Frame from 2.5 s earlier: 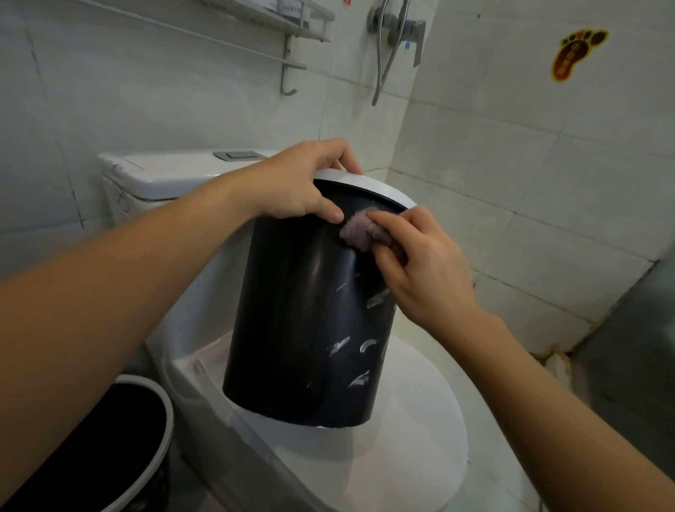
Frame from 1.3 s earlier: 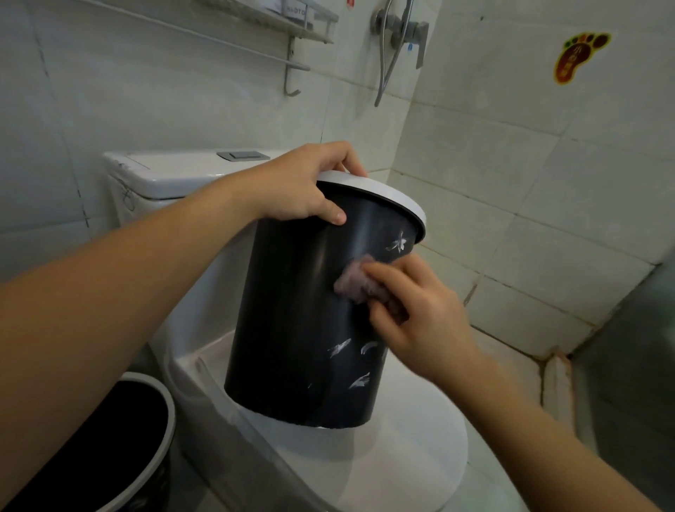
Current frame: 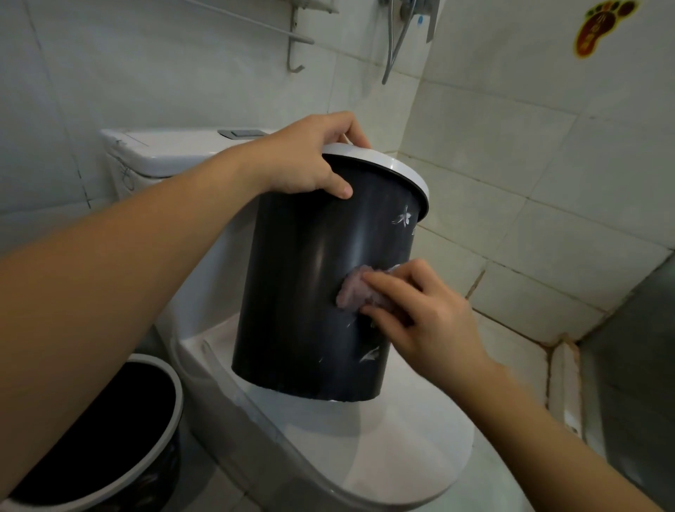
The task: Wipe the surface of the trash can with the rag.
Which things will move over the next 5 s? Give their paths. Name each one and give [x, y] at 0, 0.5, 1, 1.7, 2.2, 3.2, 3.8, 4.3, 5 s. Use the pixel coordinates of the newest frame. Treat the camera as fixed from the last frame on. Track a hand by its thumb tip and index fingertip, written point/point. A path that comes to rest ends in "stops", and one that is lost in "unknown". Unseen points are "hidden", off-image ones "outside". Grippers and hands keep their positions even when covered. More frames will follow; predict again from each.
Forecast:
purple rag: [360, 291] [366, 315] [345, 327] [345, 388] [369, 369] [354, 380] [360, 322] [363, 266] [398, 203]
left hand: [350, 195]/[367, 154] [352, 194]/[368, 152] [352, 194]/[367, 153] [348, 196]/[364, 153] [341, 198]/[353, 152] [356, 212]/[375, 161] [342, 211]/[359, 158] [341, 212]/[355, 158] [335, 211]/[352, 156]
right hand: [369, 301]/[366, 272] [374, 326]/[373, 296] [356, 335]/[349, 311] [355, 389]/[344, 368] [371, 377]/[374, 346] [371, 378]/[361, 355] [376, 327]/[369, 301] [373, 273]/[369, 244] [397, 210]/[402, 191]

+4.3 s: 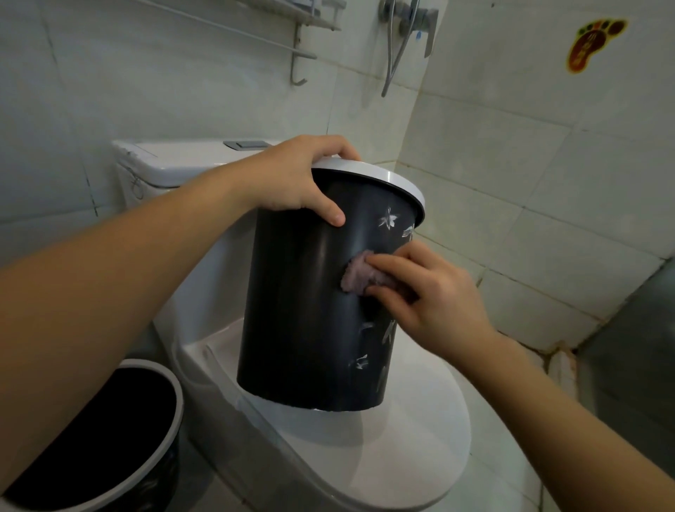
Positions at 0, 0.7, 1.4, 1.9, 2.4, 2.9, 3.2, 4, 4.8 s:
purple rag: [364, 274] [398, 214] [379, 258] [394, 212] [392, 210] [381, 242] [386, 216] [352, 310] [360, 303]
left hand: [343, 222]/[357, 171] [337, 221]/[354, 169] [337, 224]/[353, 171] [347, 225]/[383, 167] [343, 224]/[377, 169] [345, 222]/[373, 168] stops
right hand: [374, 281]/[370, 253] [397, 220]/[401, 202] [386, 266]/[385, 242] [397, 219]/[398, 196] [395, 216]/[397, 194] [390, 248]/[387, 224] [391, 223]/[392, 199] [368, 315]/[356, 292] [368, 316]/[370, 289]

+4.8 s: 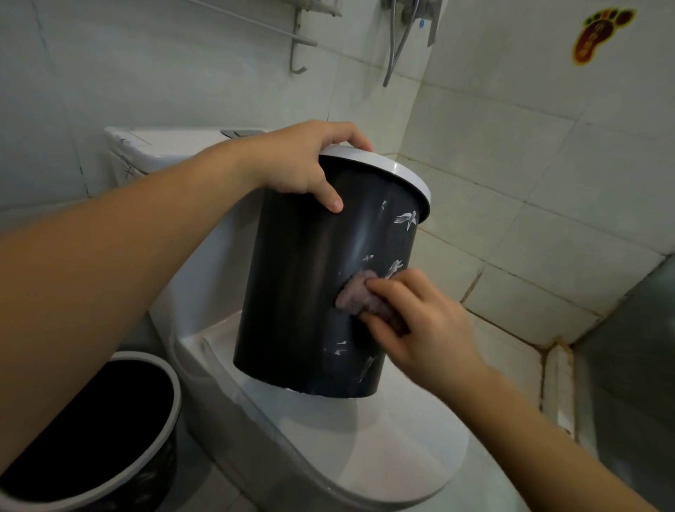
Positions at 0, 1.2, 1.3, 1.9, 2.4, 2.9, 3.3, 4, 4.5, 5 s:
purple rag: [360, 297] [332, 383] [331, 374] [336, 336] [358, 297] [338, 301] [353, 268] [383, 223] [352, 285] [373, 305]
right hand: [368, 310]/[370, 282] [347, 386]/[337, 365] [347, 375]/[338, 354] [355, 343]/[345, 318] [365, 303]/[364, 278] [355, 307]/[342, 282] [361, 275]/[356, 251] [382, 232]/[383, 208] [362, 294]/[357, 269] [378, 315]/[378, 287]

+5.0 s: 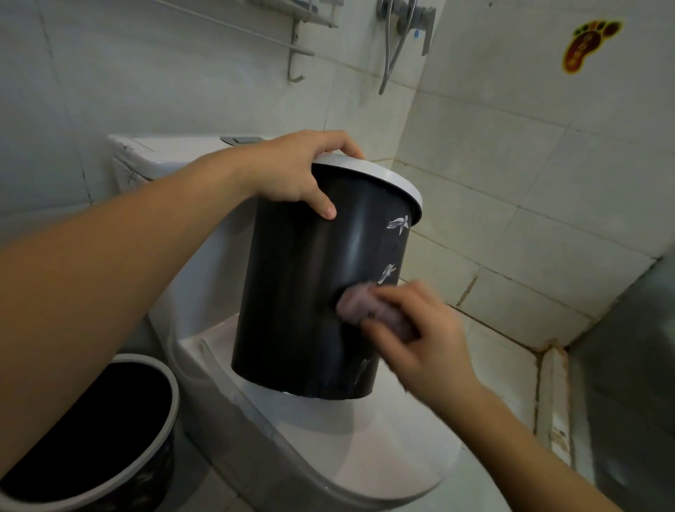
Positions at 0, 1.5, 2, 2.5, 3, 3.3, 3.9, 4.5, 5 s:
black trash can with white rim: [316, 278] [318, 282] [318, 283] [318, 282] [319, 285] [320, 286] [324, 285] [341, 284] [332, 289]
purple rag: [367, 306] [370, 271] [355, 275] [361, 260] [376, 243] [378, 247] [383, 252] [389, 246] [375, 230]
left hand: [332, 217]/[361, 163] [339, 219]/[367, 167] [338, 220]/[367, 166] [340, 218]/[368, 167] [342, 220]/[370, 168] [343, 222]/[374, 169] [347, 226]/[367, 170] [345, 219]/[385, 169] [360, 231]/[404, 176]
right hand: [371, 315]/[372, 289] [383, 255]/[398, 260] [365, 274]/[356, 246] [380, 260]/[375, 238] [380, 249]/[388, 227] [389, 255]/[392, 223] [382, 262]/[391, 232] [385, 253]/[400, 230] [377, 237]/[385, 214]

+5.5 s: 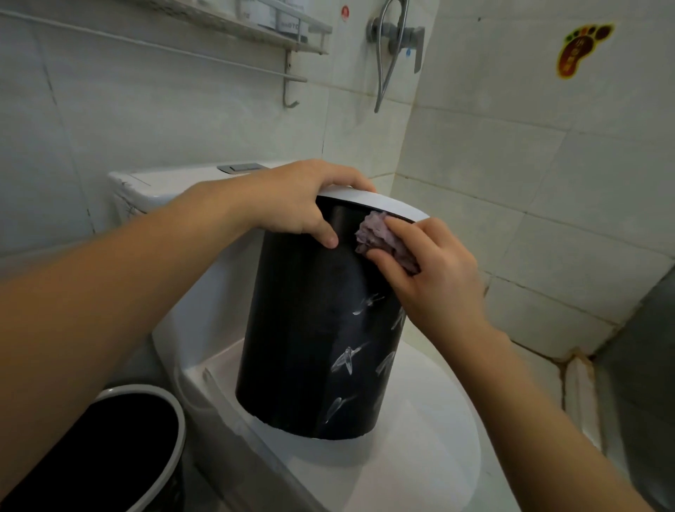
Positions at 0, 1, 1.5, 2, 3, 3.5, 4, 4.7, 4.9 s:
black trash can with white rim: [322, 312] [313, 311] [314, 308] [315, 304] [317, 304] [316, 301] [319, 297] stops
purple rag: [381, 239] [367, 249] [362, 267] [366, 287] [343, 332] [347, 333] [337, 375] [359, 343] [331, 394]
left hand: [336, 244]/[379, 196] [324, 239]/[363, 193] [320, 239]/[360, 194] [324, 237]/[361, 191] [324, 235]/[362, 192] stops
right hand: [377, 246]/[388, 221] [375, 259]/[378, 235] [368, 278]/[371, 253] [367, 296]/[373, 267] [344, 342]/[353, 310] [348, 342]/[352, 311] [343, 385]/[339, 351] [359, 352]/[363, 320] [337, 400]/[333, 367]

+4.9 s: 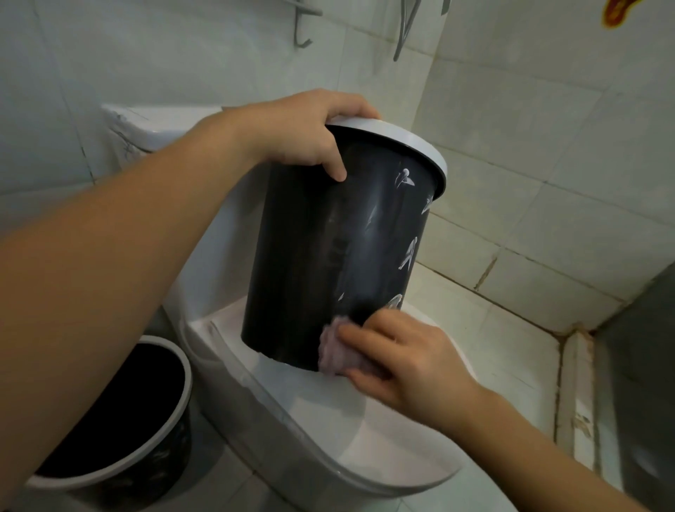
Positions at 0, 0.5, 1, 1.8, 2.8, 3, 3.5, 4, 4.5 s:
black trash can with white rim: [333, 248] [337, 249] [334, 247] [336, 253] [328, 253] [326, 254] [330, 257] stops
purple rag: [342, 348] [343, 316] [348, 356] [359, 353] [367, 272] [346, 308] [374, 191] [378, 186] [389, 191]
left hand: [338, 177]/[381, 129] [345, 178]/[387, 131] [338, 178]/[381, 132] [352, 183]/[371, 134] [344, 186]/[369, 127] [340, 187]/[364, 125] [353, 186]/[380, 133] [358, 182]/[392, 140] [349, 178]/[384, 139]
right hand: [348, 355]/[344, 322] [349, 325]/[350, 293] [356, 358]/[352, 331] [364, 360]/[361, 329] [371, 280]/[375, 250] [353, 315]/[353, 283] [369, 200]/[382, 172] [377, 194]/[386, 168] [390, 198]/[396, 173]

